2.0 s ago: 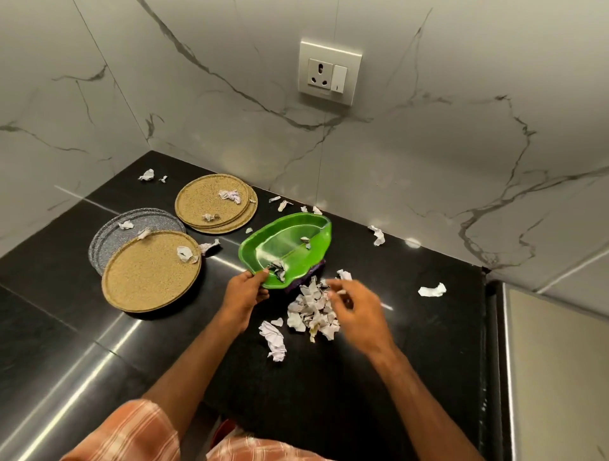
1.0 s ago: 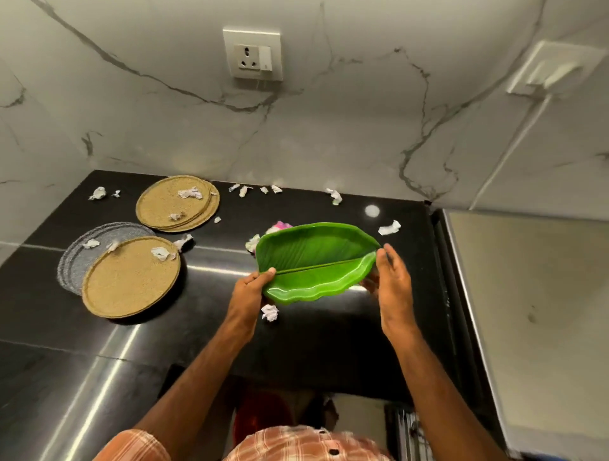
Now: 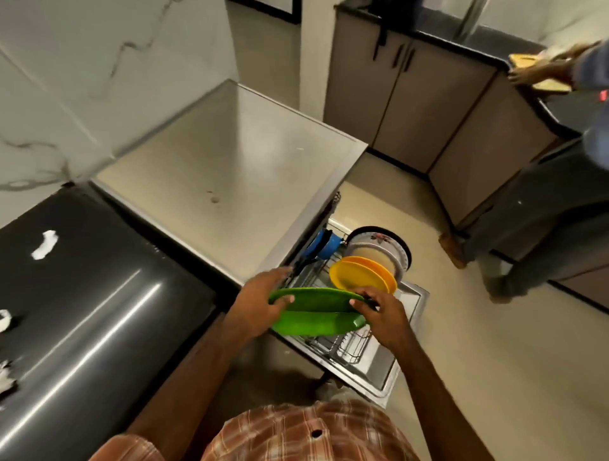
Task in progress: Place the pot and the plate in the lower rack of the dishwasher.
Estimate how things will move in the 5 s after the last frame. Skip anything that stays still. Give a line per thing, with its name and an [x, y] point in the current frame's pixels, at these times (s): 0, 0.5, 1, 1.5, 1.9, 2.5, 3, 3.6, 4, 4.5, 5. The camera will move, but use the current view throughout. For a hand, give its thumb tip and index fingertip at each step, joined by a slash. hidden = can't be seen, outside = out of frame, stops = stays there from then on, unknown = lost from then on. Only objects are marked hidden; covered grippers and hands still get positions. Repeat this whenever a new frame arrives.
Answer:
green leaf-shaped plate: [319, 312] [377, 290] [349, 301] [341, 299] [342, 304] [342, 307] [350, 314] stops
left hand: [293, 296]/[292, 271] [355, 270]/[361, 270] [329, 282]/[334, 291] [335, 296]/[335, 297] [336, 299]/[337, 299] [335, 305]/[335, 302] [356, 291]/[350, 276] [338, 242]/[326, 215] [202, 312]/[166, 287] outside outside
right hand: [353, 302]/[349, 293] [393, 281]/[398, 260] [374, 320]/[360, 298] [367, 316]/[357, 298] [369, 320]/[359, 301] [368, 324]/[362, 310] [372, 293]/[373, 288] [362, 230]/[367, 213] [248, 271]/[241, 240] outside/[43, 423] outside

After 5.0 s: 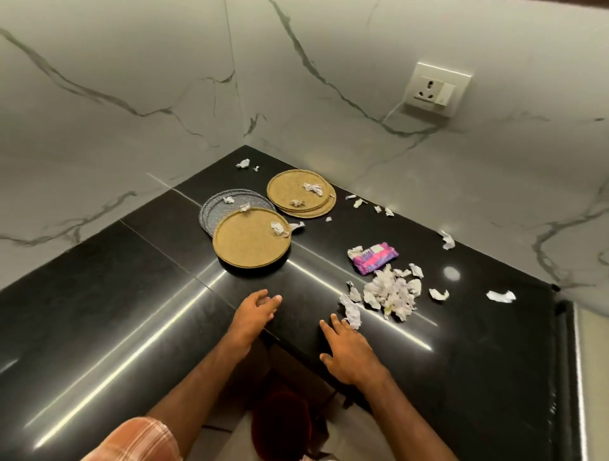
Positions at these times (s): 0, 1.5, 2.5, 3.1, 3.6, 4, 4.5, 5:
tan speckled plate: [252, 238] [333, 227] outside outside outside outside outside outside
left hand: [282, 298]/[269, 293] [314, 243]/[316, 234] outside outside outside outside outside outside
right hand: [321, 352]/[323, 316] [390, 286]/[386, 278] outside outside outside outside outside outside

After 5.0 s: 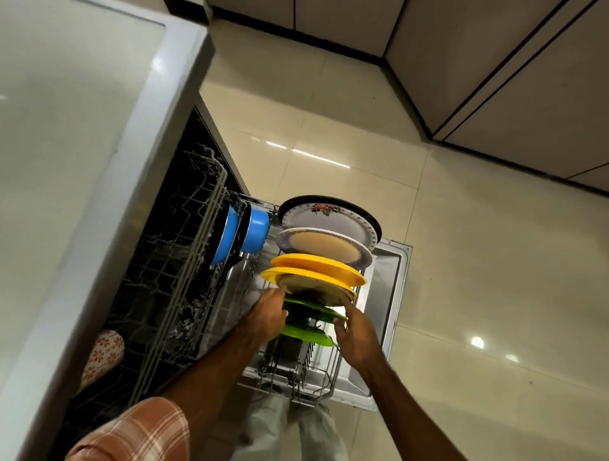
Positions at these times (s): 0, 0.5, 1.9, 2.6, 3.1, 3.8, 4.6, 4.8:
left hand: [285, 309]/[282, 287] [283, 360]/[267, 294] unknown
right hand: [336, 318]/[339, 297] [315, 365]/[322, 302] unknown

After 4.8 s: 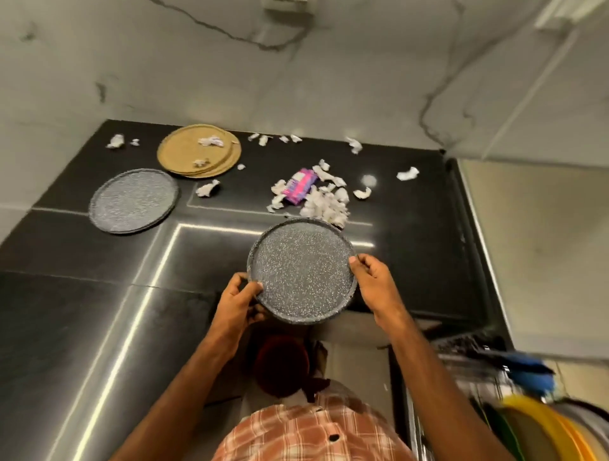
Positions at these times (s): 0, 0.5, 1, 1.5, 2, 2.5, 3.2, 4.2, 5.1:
grey speckled plate: [303, 271] [456, 374] outside [499, 459] [483, 449] [477, 443] outside hidden hidden
left hand: [262, 287]/[259, 286] [408, 361]/[415, 352] [514, 425]/[532, 436] [487, 431]/[500, 429] [472, 409]/[490, 423] [462, 411]/[473, 414] [580, 452]/[599, 433] [394, 306]/[374, 262] [214, 270]/[194, 246]
right hand: [350, 261]/[344, 266] [504, 422]/[509, 406] outside outside outside outside outside [448, 288]/[447, 263] [260, 259]/[241, 214]

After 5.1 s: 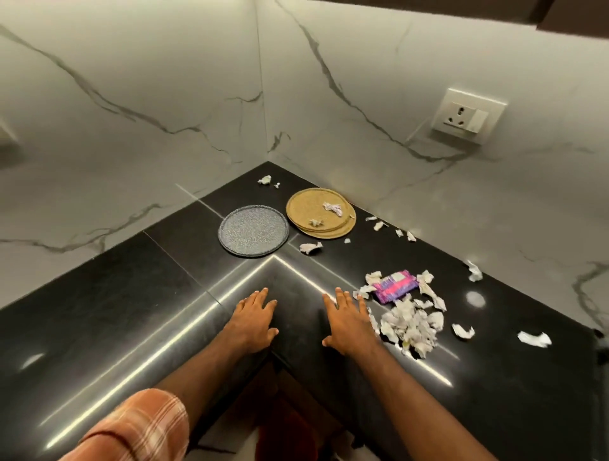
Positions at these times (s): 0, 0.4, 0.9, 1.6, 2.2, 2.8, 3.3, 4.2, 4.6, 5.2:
grey speckled plate: [253, 231] [253, 231] [258, 238] [305, 278] [408, 346] outside outside outside outside outside
left hand: [277, 327]/[274, 295] [271, 288]/[271, 259] [272, 263]/[273, 253] [294, 309]/[308, 298] [359, 318]/[363, 304] outside outside outside outside outside
right hand: [322, 341]/[327, 289] [329, 338]/[326, 278] [331, 336]/[326, 278] [355, 274]/[344, 280] [452, 386]/[455, 372] outside outside outside outside outside

